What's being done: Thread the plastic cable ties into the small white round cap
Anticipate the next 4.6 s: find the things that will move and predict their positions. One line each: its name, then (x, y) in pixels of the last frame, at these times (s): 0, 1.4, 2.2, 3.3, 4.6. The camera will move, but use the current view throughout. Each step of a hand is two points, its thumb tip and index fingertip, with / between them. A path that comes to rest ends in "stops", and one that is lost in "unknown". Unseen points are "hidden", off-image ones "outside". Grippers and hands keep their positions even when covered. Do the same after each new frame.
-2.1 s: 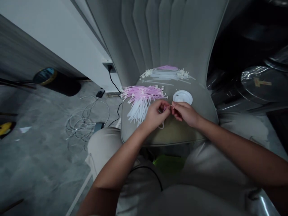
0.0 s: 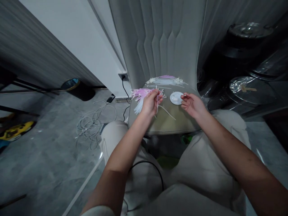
thin white plastic tie: (165, 109) (168, 111) (168, 112) (168, 111) (158, 107)
small white round cap: hidden (171, 108) (172, 103) (170, 104) (180, 94)
left hand: (157, 90)/(158, 92) (170, 107)/(171, 108) (171, 105)/(170, 104) (168, 103)/(168, 105) (143, 88)/(146, 91)
right hand: (185, 95)/(185, 96) (171, 105)/(170, 104) (171, 104)/(172, 104) (171, 107)/(170, 107) (180, 95)/(181, 95)

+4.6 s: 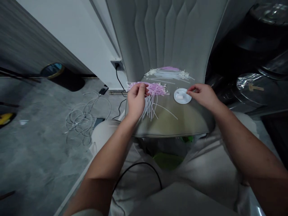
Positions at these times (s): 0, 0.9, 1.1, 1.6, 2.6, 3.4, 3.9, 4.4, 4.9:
thin white plastic tie: (162, 107) (163, 107) (163, 107) (164, 108) (167, 101) (166, 103) (166, 103) (167, 102) (168, 104)
small white round cap: (187, 91) hidden hidden (188, 92) (175, 104) (168, 111) (170, 110) (172, 110) (175, 106)
left hand: (143, 82)/(147, 86) (144, 84)/(148, 88) (146, 85)/(149, 89) (155, 99)/(155, 100) (159, 102)/(157, 101) (168, 100)/(167, 103) (168, 101)/(167, 102) (167, 103)/(168, 102) (171, 107)/(175, 105)
right hand: (187, 92)/(188, 92) (183, 97)/(183, 99) (182, 98)/(182, 99) (189, 93)/(188, 92) (175, 104)/(175, 106) (168, 112)/(167, 114) (170, 110)/(170, 112) (172, 109)/(172, 111) (178, 104)/(177, 106)

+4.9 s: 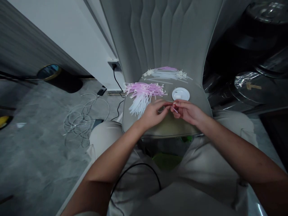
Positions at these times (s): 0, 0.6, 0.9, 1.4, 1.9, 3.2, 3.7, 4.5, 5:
thin white plastic tie: (166, 105) (166, 108) (167, 106) (169, 105) (170, 107) (169, 115) (170, 116) (171, 118) (171, 120)
small white round cap: (173, 107) (167, 109) (167, 109) (174, 100) (174, 101) (175, 103) (174, 103) (174, 106) (172, 108)
left hand: (169, 108)/(173, 106) (168, 107)/(171, 105) (167, 105)/(169, 104) (169, 105)/(171, 103) (170, 107)/(173, 103) (164, 105)/(165, 110) (168, 106)/(169, 108) (172, 109)/(173, 111) (171, 110)/(172, 115)
right hand: (175, 105)/(175, 107) (167, 110)/(165, 112) (168, 110)/(167, 112) (175, 100)/(173, 101) (174, 102)/(173, 104) (175, 105)/(176, 107) (175, 105)/(176, 110) (173, 103)/(176, 110) (172, 104)/(175, 112)

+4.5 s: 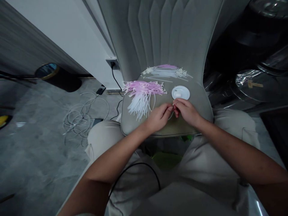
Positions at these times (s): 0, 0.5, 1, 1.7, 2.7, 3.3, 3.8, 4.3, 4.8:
left hand: (171, 108)/(172, 110) (170, 109)/(172, 114) (170, 108)/(171, 114) (170, 106)/(171, 113) (171, 106)/(172, 113) (170, 106)/(170, 113) (170, 106)/(170, 112) (170, 106)/(170, 111) (169, 102)/(170, 104)
right hand: (173, 102)/(175, 109) (172, 103)/(174, 111) (171, 104)/(173, 112) (172, 102)/(173, 111) (172, 102)/(174, 111) (172, 103)/(172, 111) (171, 103)/(172, 110) (172, 104)/(173, 110) (178, 97)/(178, 105)

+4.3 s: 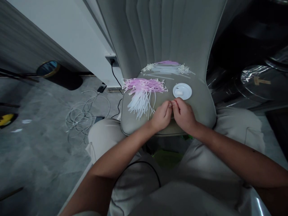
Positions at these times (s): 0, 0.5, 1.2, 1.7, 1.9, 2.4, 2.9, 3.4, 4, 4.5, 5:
thin white plastic tie: (172, 117) (171, 112) (165, 128) (168, 170) (195, 192) hidden hidden hidden hidden hidden (239, 74)
left hand: (172, 104)/(171, 110) (170, 101)/(171, 102) (179, 104)/(183, 105) unknown
right hand: (173, 103)/(174, 109) (180, 95)/(179, 103) (167, 120)/(167, 129) unknown

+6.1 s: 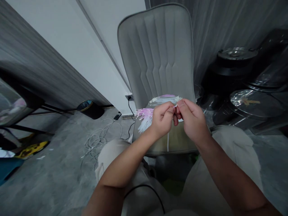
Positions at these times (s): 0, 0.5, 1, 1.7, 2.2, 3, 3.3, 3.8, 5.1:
thin white plastic tie: (168, 136) (169, 136) (170, 135) (169, 132) (167, 132) (172, 129) (179, 109) (172, 136) (174, 133)
left hand: (175, 106)/(174, 118) (175, 107)/(174, 118) (175, 106)/(175, 117) (175, 105)/(174, 117) (176, 106)/(173, 116) (178, 107)/(179, 106) (181, 109)/(183, 104) (180, 110)/(183, 106) (179, 108)/(186, 105)
right hand: (178, 101)/(180, 116) (178, 101)/(178, 115) (177, 101)/(178, 115) (177, 101)/(177, 114) (179, 104)/(180, 114) (181, 99)/(181, 112) (185, 100)/(186, 114) (185, 100)/(187, 116) (186, 100)/(190, 117)

